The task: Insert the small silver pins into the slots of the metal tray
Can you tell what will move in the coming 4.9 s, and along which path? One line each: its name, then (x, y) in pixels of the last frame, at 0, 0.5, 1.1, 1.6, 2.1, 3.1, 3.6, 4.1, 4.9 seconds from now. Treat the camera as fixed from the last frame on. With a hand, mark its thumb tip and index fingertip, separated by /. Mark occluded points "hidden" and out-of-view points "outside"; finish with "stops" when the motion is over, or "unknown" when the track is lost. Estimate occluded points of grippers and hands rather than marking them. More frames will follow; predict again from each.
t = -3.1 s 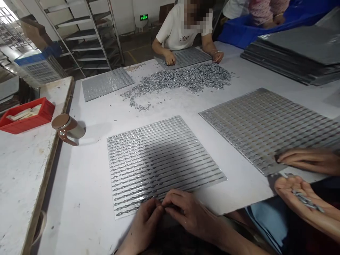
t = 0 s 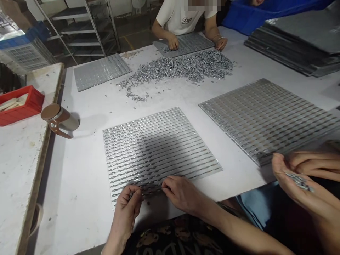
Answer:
handful of small silver pins: (131, 196) (146, 195) (139, 153) (126, 147) (123, 143) (123, 139) (124, 138) (132, 138) (127, 140)
left hand: (141, 189)/(139, 193) (141, 177)/(151, 181) (141, 142)/(143, 144) (132, 137)/(132, 138) (127, 130)/(127, 133) (124, 130)/(125, 130) (126, 126)/(128, 129) (130, 126)/(137, 129) (129, 134)/(128, 131)
right hand: (166, 186)/(165, 194) (153, 191)/(148, 193) (141, 144)/(142, 149) (141, 125)/(136, 128) (138, 124)/(134, 125) (139, 120)/(138, 122) (138, 119)/(137, 121) (137, 134)/(134, 137) (142, 121)/(140, 122)

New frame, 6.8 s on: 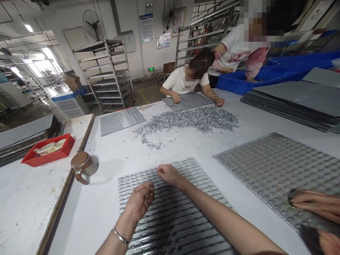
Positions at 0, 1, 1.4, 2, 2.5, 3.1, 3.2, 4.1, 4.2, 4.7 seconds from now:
handful of small silver pins: (145, 197) (146, 197) (147, 198) (149, 199) (143, 194) (152, 193) (150, 195) (150, 204) (152, 205) (147, 201)
left hand: (152, 184)/(152, 184) (154, 185)/(152, 186) (154, 185)/(153, 187) (155, 186)/(154, 188) (142, 183)/(145, 181) (150, 183)/(151, 180) (150, 185)/(150, 181) (157, 189)/(154, 192) (160, 190)/(157, 194) (152, 195)/(150, 184)
right hand: (159, 172)/(158, 175) (163, 173)/(163, 177) (163, 174)/(161, 175) (164, 181)/(164, 185) (164, 177)/(161, 177) (160, 190)/(160, 196) (164, 183)/(163, 187) (160, 186)/(160, 187) (161, 191)/(160, 192) (164, 184)/(164, 188)

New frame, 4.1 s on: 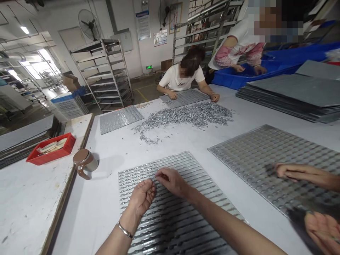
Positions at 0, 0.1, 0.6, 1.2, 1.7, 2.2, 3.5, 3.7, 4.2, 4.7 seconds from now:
handful of small silver pins: (147, 194) (150, 195) (145, 193) (143, 192) (141, 192) (147, 192) (144, 198) (146, 195) (157, 194) (136, 198)
left hand: (154, 180)/(151, 184) (156, 181)/(154, 186) (149, 186)/(148, 177) (163, 201)/(162, 178) (146, 182)/(144, 180) (142, 176)/(152, 177) (145, 184)/(148, 184) (139, 177)/(150, 176) (146, 177)/(158, 177) (136, 182)/(139, 182)
right hand: (157, 178)/(157, 179) (158, 182)/(157, 184) (162, 177)/(162, 181) (164, 193)/(160, 196) (165, 180)/(164, 182) (161, 180)/(160, 180) (165, 185)/(164, 188) (165, 184)/(163, 181) (167, 192)/(163, 193) (165, 188)/(165, 190)

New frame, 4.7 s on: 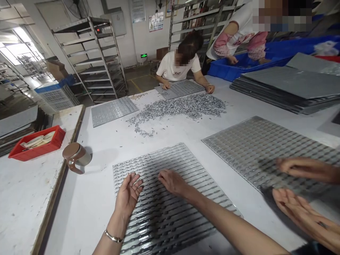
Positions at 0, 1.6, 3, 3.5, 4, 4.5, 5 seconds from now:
left hand: (131, 175)/(134, 175) (121, 184)/(120, 180) unknown
right hand: (160, 178)/(159, 181) (160, 177)/(159, 180) (134, 132)/(137, 126) (141, 120)/(142, 115) (142, 129)/(141, 125) (146, 124)/(146, 124) (154, 119)/(151, 121)

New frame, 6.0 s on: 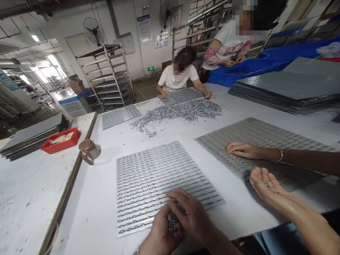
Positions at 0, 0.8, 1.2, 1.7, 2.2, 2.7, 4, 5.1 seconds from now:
handful of small silver pins: hidden (167, 208) (157, 199) (153, 197) (154, 195) (154, 197) (159, 201) (159, 204)
right hand: (171, 204)/(165, 198) (170, 201)/(170, 205) (162, 184)/(163, 189) (159, 173)/(159, 176) (158, 187)/(157, 190) (161, 178)/(162, 182) (162, 180)/(161, 182) (167, 198)/(168, 202)

